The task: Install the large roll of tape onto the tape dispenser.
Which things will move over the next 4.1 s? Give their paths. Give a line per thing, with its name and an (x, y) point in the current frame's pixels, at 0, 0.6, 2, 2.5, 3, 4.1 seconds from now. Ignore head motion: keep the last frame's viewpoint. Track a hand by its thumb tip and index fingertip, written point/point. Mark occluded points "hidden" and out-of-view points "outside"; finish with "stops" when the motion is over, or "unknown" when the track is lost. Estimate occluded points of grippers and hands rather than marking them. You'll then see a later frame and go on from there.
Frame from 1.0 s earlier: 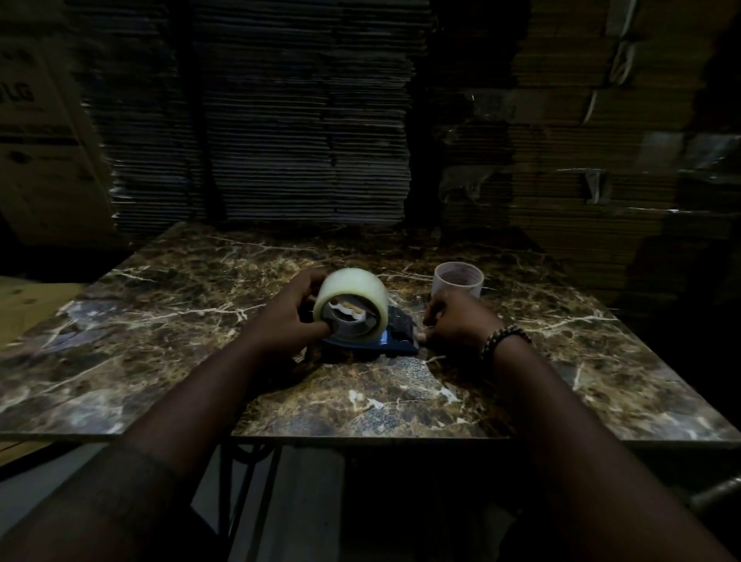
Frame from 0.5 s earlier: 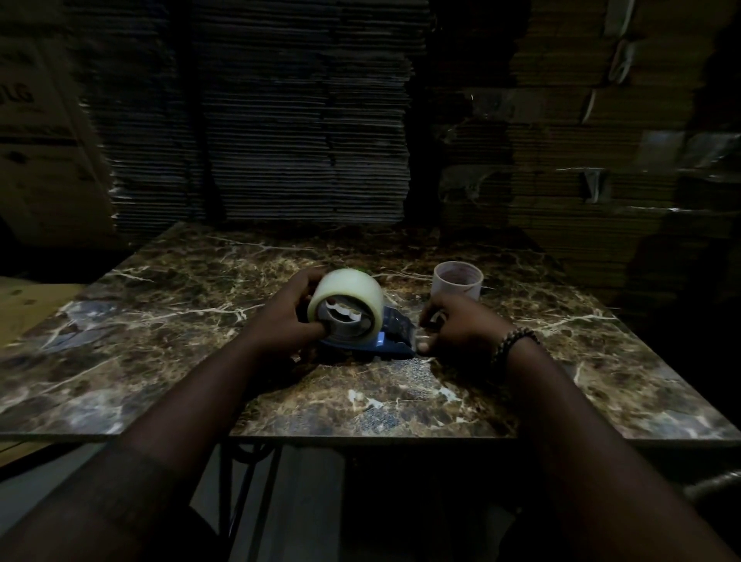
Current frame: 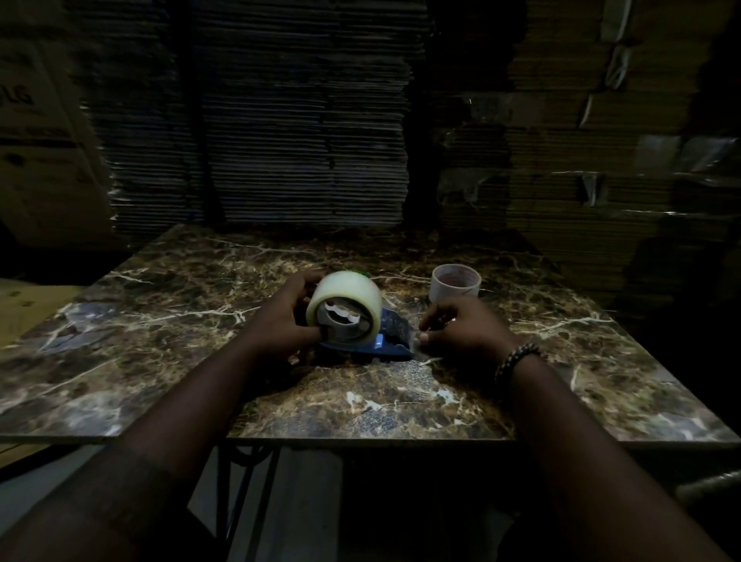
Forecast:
large roll of clear tape: (344, 308) (344, 308) (364, 305) (363, 305) (353, 303) (351, 300)
left hand: (333, 337)/(327, 280) (328, 357)/(333, 283) (331, 363)/(337, 298) (343, 353)/(336, 303) (323, 336)/(320, 297) (314, 313)/(304, 294)
right hand: (422, 342)/(424, 331) (402, 339)/(413, 320) (403, 321)/(393, 312) (389, 328)/(385, 320) (397, 328)/(404, 300) (389, 333)/(392, 302)

